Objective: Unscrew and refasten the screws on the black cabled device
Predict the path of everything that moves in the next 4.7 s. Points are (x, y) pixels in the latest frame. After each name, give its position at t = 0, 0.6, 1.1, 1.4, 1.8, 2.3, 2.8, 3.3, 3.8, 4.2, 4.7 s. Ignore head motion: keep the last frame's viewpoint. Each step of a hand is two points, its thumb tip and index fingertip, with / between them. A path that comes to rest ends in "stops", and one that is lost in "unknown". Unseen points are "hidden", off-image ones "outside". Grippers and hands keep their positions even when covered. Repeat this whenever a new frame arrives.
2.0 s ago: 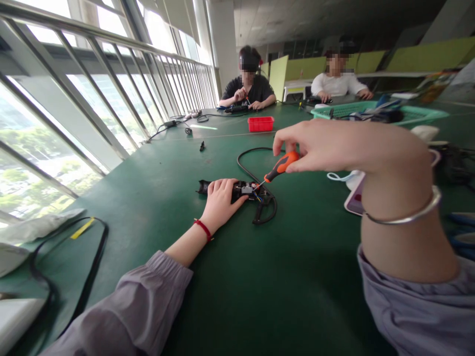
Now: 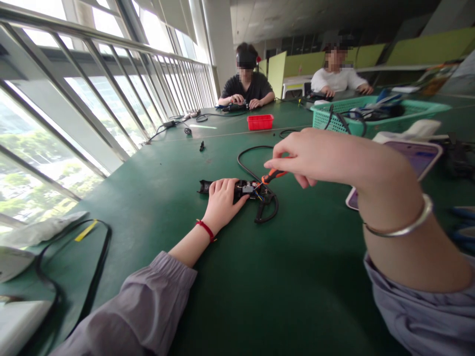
orange and black screwdriver: (272, 175) (272, 174) (273, 180) (273, 172) (270, 169) (268, 176) (267, 170) (263, 167) (261, 165) (258, 161) (258, 158)
right hand: (269, 165)/(281, 174) (269, 165)/(277, 175) (271, 173)/(279, 184) (273, 170)/(274, 172) (270, 172)/(271, 173) (264, 175)/(278, 184) (266, 171)/(270, 176) (263, 168)/(265, 174) (258, 170)/(259, 168) (257, 168)/(251, 147) (260, 160)/(256, 142)

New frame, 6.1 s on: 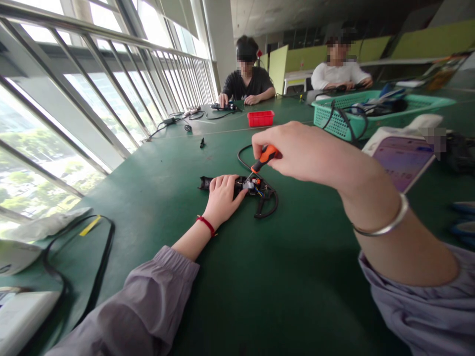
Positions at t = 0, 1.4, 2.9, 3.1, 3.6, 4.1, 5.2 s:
orange and black screwdriver: (262, 160) (263, 163) (266, 166) (266, 167) (260, 207) (270, 204) (268, 210)
black cabled device: (238, 185) (239, 185) (239, 186) (239, 185) (229, 186) (183, 197) (141, 197)
left hand: (246, 190)/(240, 180) (247, 189)/(241, 180) (248, 190)/(241, 180) (246, 189)/(241, 179) (226, 191)/(228, 177) (189, 202)/(181, 192) (145, 199)/(138, 191)
right hand: (272, 161)/(263, 162) (269, 167)/(262, 160) (271, 167)/(267, 172) (271, 172)/(268, 177) (276, 212)/(266, 203) (276, 212)/(268, 202) (273, 216)/(265, 208)

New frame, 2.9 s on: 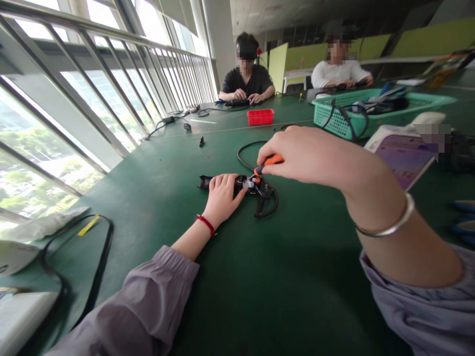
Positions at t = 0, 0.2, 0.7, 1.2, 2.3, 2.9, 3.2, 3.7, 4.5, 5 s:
orange and black screwdriver: (265, 165) (264, 166) (259, 206) (269, 203) (266, 208) (289, 181) (282, 185) (281, 188) (283, 193) (288, 200)
black cabled device: (238, 185) (238, 184) (228, 185) (182, 196) (139, 196) (245, 190) (237, 193) (239, 197) (241, 200) (243, 208)
left hand: (247, 189)/(240, 179) (245, 188)/(240, 178) (225, 190)/(227, 176) (187, 201)/(179, 191) (144, 199)/(136, 190) (248, 197)/(245, 184) (207, 186)/(210, 176) (178, 211)/(188, 196) (189, 218)/(197, 215) (251, 257)/(258, 255)
right hand: (269, 165)/(265, 171) (270, 171)/(266, 176) (275, 211)/(265, 202) (275, 211)/(267, 201) (272, 215)/(264, 207) (291, 190)/(287, 186) (285, 196)/(282, 191) (285, 197)/(280, 192) (288, 203)/(283, 197) (289, 210)/(284, 205)

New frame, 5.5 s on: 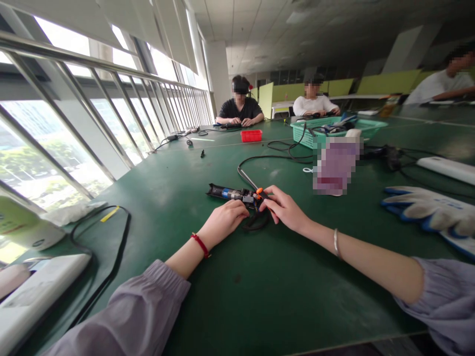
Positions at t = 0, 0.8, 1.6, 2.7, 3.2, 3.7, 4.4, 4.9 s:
orange and black screwdriver: (262, 194) (258, 197) (257, 197) (265, 191) (270, 187) (293, 188) (284, 190) (284, 190)
left hand: (245, 214)/(248, 218) (244, 214)/(249, 215) (242, 198)/(245, 199) (249, 201)/(252, 202) (250, 205)/(251, 204) (236, 204)/(233, 186) (238, 207)/(234, 195) (238, 207)/(234, 195)
right hand: (265, 201)/(262, 199) (262, 206)/(257, 200) (261, 207)/(256, 201) (266, 198)/(262, 192) (271, 195)/(274, 185) (285, 187)/(296, 180) (283, 193)/(294, 182) (284, 192)/(291, 184)

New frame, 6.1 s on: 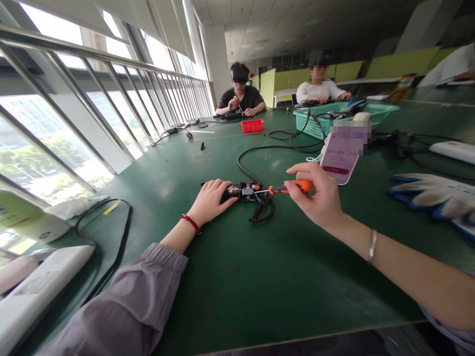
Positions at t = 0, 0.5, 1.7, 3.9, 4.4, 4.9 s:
right hand: (287, 185)/(290, 177) (290, 189)/(289, 171) (282, 191)/(282, 184) (282, 193)/(279, 189) (282, 192)/(284, 179) (283, 192)/(285, 177)

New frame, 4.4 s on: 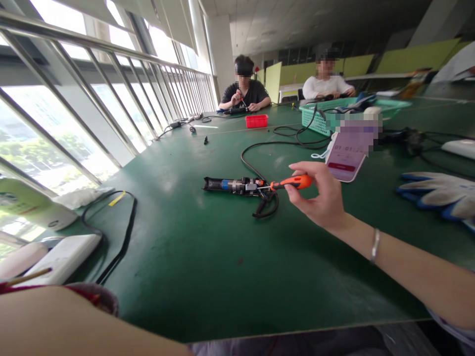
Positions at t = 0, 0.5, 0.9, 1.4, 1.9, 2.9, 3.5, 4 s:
right hand: (287, 186)/(290, 173) (288, 186)/(291, 171) (288, 184)/(292, 169) (287, 186)/(289, 182) (290, 182)/(290, 172) (292, 182)/(291, 166) (293, 172)/(295, 169) (292, 172)/(295, 166)

